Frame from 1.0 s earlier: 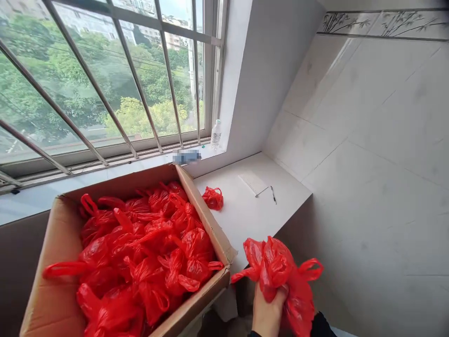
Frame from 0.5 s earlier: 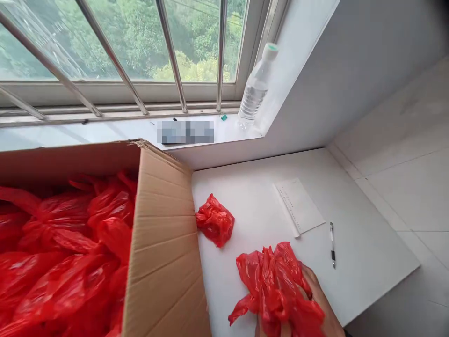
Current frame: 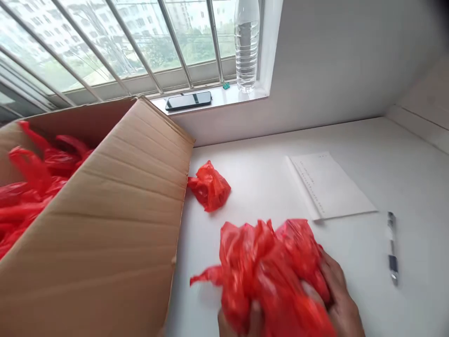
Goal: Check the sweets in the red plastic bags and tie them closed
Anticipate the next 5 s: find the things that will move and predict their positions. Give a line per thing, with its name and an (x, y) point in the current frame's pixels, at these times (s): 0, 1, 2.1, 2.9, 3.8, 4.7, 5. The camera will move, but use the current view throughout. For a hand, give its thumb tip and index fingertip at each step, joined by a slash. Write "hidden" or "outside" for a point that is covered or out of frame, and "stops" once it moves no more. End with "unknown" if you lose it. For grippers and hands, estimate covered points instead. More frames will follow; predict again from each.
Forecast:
bunch of red plastic bags: (270, 276) (300, 334) (291, 333) (252, 240) (276, 199) stops
red plastic bag of sweets: (209, 187) (209, 187) (209, 187) (209, 187) (196, 163) (223, 268) (275, 331)
left hand: (247, 277)/(249, 273) (237, 300)/(220, 280) (232, 329)/(198, 296) (230, 235)/(215, 213) (219, 164)/(207, 155) outside/(234, 294) outside
right hand: (307, 280)/(310, 251) outside/(362, 316) outside/(351, 313) (270, 247)/(280, 217) (318, 202)/(316, 183) (276, 231)/(268, 209) (299, 334)/(287, 314)

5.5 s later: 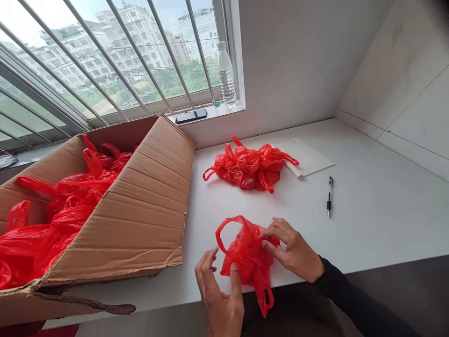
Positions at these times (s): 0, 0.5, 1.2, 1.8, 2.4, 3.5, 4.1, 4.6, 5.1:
red plastic bag of sweets: (248, 257) (252, 247) (269, 230) (270, 236) (261, 236) (253, 240) (255, 242) (256, 245) (252, 250)
left hand: (232, 265)/(223, 252) (240, 256)/(240, 241) (254, 249)/(252, 228) (251, 244)/(252, 227) (237, 245)/(239, 237) (223, 244)/(225, 236) (223, 249)/(221, 242) (215, 248)/(207, 245) (200, 243)/(193, 240)
right hand: (264, 241)/(260, 241) (275, 241)/(271, 238) (283, 229)/(284, 231) (281, 235)/(280, 223) (294, 228)/(295, 232) (298, 223)/(296, 228) (292, 232)/(289, 226) (297, 235)/(298, 236) (303, 245)/(303, 239)

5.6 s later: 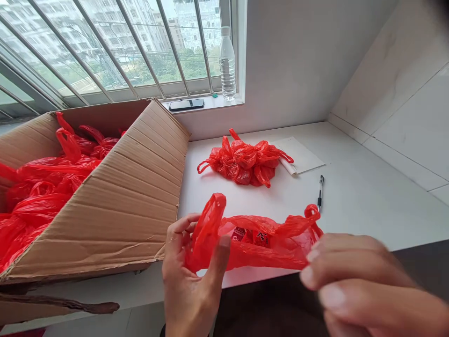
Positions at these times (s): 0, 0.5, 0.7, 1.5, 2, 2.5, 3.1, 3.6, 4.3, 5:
red plastic bag of sweets: (251, 243) (247, 247) (243, 249) (237, 253) (240, 251) (255, 262) (251, 260) (250, 265) (239, 253) (245, 253)
left hand: (220, 235)/(203, 221) (205, 246)/(203, 248) (208, 242)/(201, 252) (195, 241)/(194, 234) (192, 276)/(191, 252) (143, 257)/(173, 275) (241, 243)/(236, 219) (261, 223)/(244, 252) (247, 233)/(240, 229) (201, 254)/(212, 221)

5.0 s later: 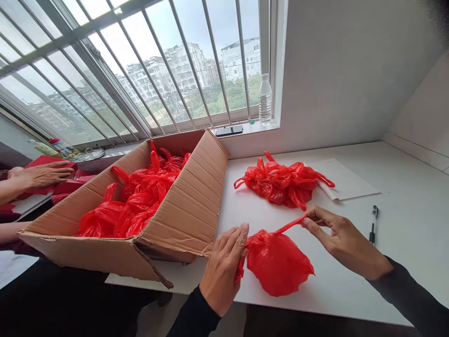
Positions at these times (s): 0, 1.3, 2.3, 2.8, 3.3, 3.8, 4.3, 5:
bunch of red plastic bags: (281, 183) (281, 183) (281, 183) (281, 183) (257, 165) (253, 161) (249, 159) (258, 160)
red plastic bag of sweets: (278, 263) (172, 155) (177, 153) stops
red plastic bag of sweets: hidden hidden hidden hidden hidden (278, 158) (279, 159) (287, 207)
left hand: (240, 252)/(251, 225) (161, 134)/(155, 132) unknown
right hand: (302, 220)/(305, 230) (303, 241)/(302, 239) (300, 234)/(296, 234) (307, 190)/(316, 181) (280, 171)/(281, 169) (282, 164)/(284, 164) (293, 161)/(294, 162) (290, 220)/(286, 219)

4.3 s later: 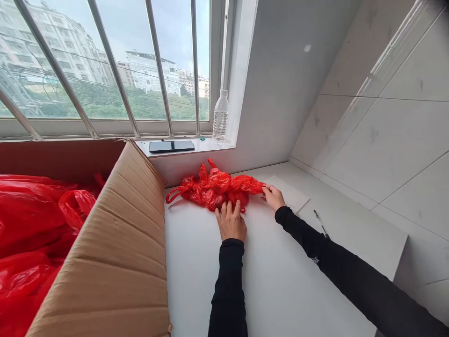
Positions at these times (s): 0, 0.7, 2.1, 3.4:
bunch of red plastic bags: (210, 189) (226, 188) stops
red plastic bag of sweets: (245, 185) (291, 247) (339, 303) (351, 333)
left hand: (243, 213)/(239, 202) (279, 242)/(271, 235) (312, 313)/(292, 296) outside
right hand: (261, 186)/(260, 186) (315, 268)/(302, 267) (346, 267)/(330, 257) (367, 305)/(363, 323)

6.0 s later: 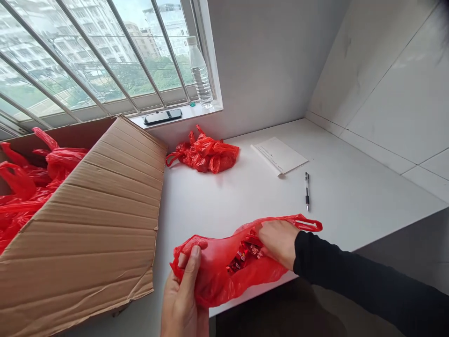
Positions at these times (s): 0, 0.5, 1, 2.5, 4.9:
red plastic bag of sweets: (239, 262) (234, 256) (230, 256) (231, 262) (235, 257)
right hand: (270, 247)/(266, 249) (259, 243)/(250, 236) (257, 231)/(256, 237) (259, 248)/(253, 250) (250, 243)/(248, 245)

